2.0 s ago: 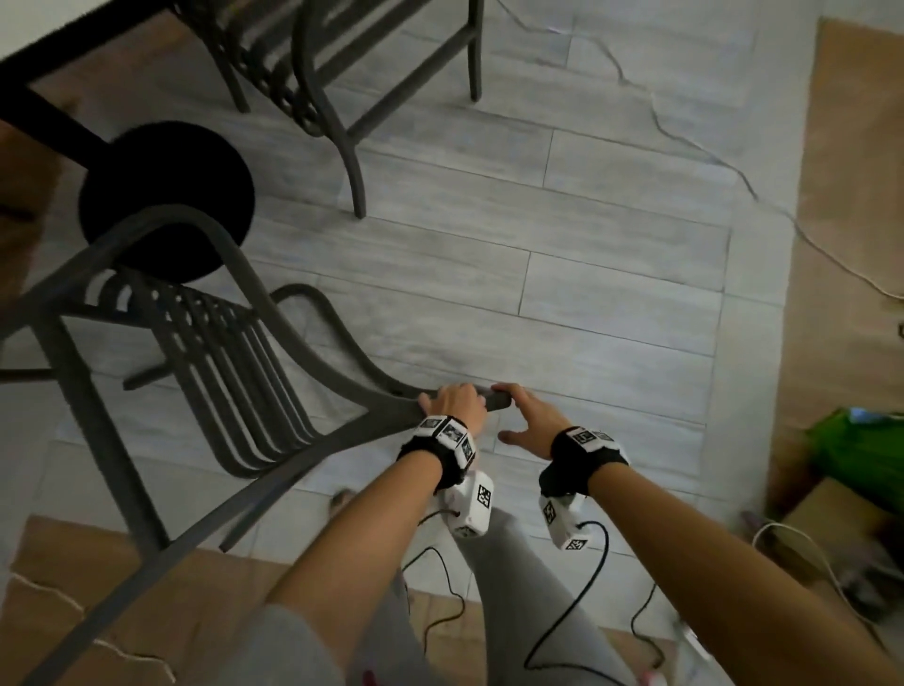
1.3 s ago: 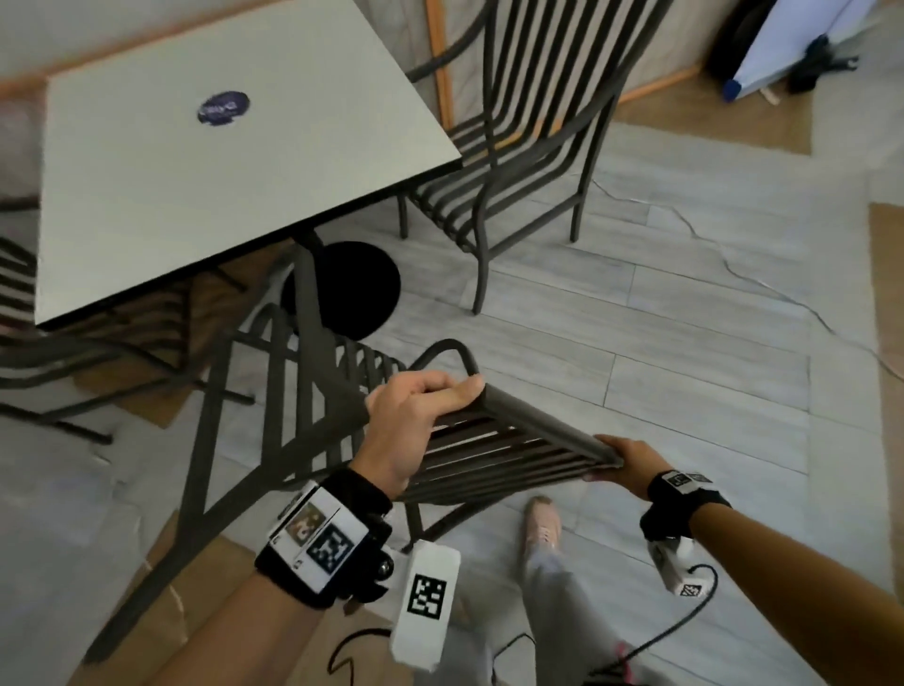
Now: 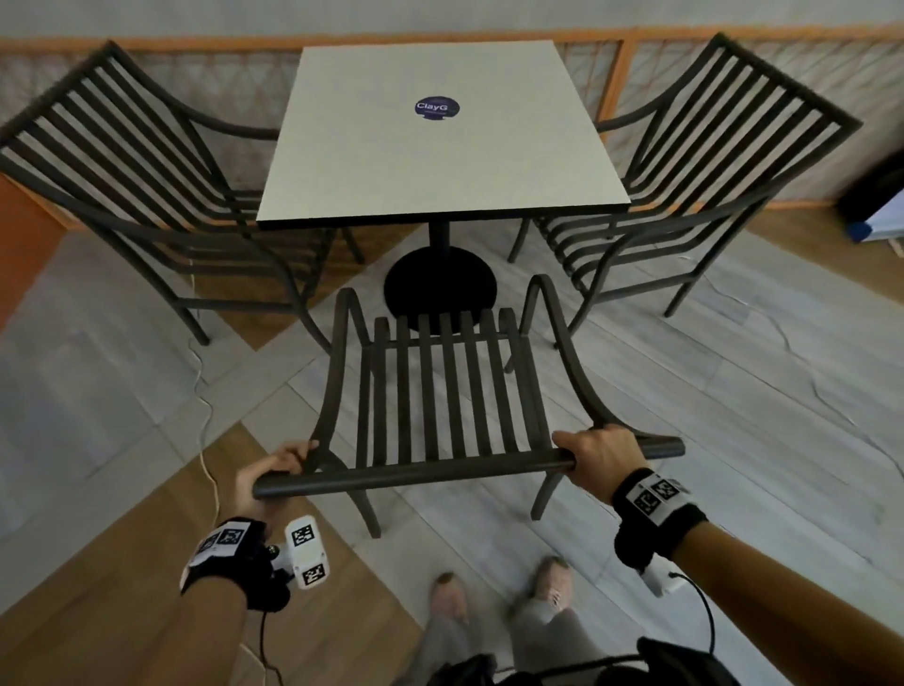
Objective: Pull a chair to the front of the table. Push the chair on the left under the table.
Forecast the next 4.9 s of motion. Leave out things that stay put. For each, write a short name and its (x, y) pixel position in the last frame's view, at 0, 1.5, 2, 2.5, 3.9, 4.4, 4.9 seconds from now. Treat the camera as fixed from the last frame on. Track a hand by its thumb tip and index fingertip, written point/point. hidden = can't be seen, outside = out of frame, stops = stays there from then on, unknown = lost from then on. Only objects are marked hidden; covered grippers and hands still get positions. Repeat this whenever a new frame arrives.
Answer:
dark slatted metal armchair: (446, 417) (441, 313) (434, 303) (457, 322) stops
dark slatted metal armchair: (212, 229) (212, 229) (212, 229) (212, 229) (178, 203) (174, 187) (166, 179)
left hand: (300, 451)/(289, 472) (335, 314)/(350, 308) (337, 309)/(353, 300) (231, 292)/(248, 287) (155, 252)/(164, 227) (154, 237)/(168, 226) (158, 246)/(171, 232)
right hand: (570, 487)/(575, 471) (525, 316)/(537, 310) (495, 301)/(503, 296) (285, 244)/(288, 244) (249, 250)/(252, 241) (258, 246)/(258, 233) (256, 246)/(258, 235)

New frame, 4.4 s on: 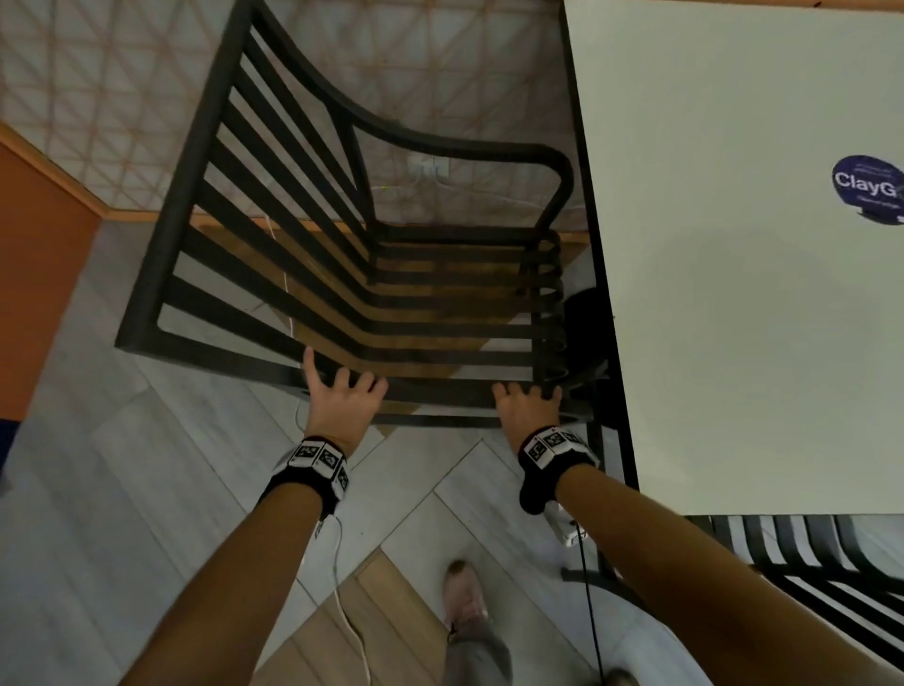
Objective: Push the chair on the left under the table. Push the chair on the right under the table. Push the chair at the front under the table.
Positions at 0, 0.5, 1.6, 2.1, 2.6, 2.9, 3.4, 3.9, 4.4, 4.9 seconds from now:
dark slatted metal armchair: (805, 566) (805, 566) (805, 566) (805, 566) (805, 566) (805, 566) (805, 566) (805, 566) (805, 566) (818, 545)
dark slatted metal armchair: (364, 304) (372, 313) (694, 470) stops
left hand: (349, 418)/(368, 391) (364, 445)/(376, 408) outside outside outside outside outside outside outside outside
right hand: (517, 430)/(503, 391) (520, 435)/(511, 402) outside outside outside outside outside outside outside outside

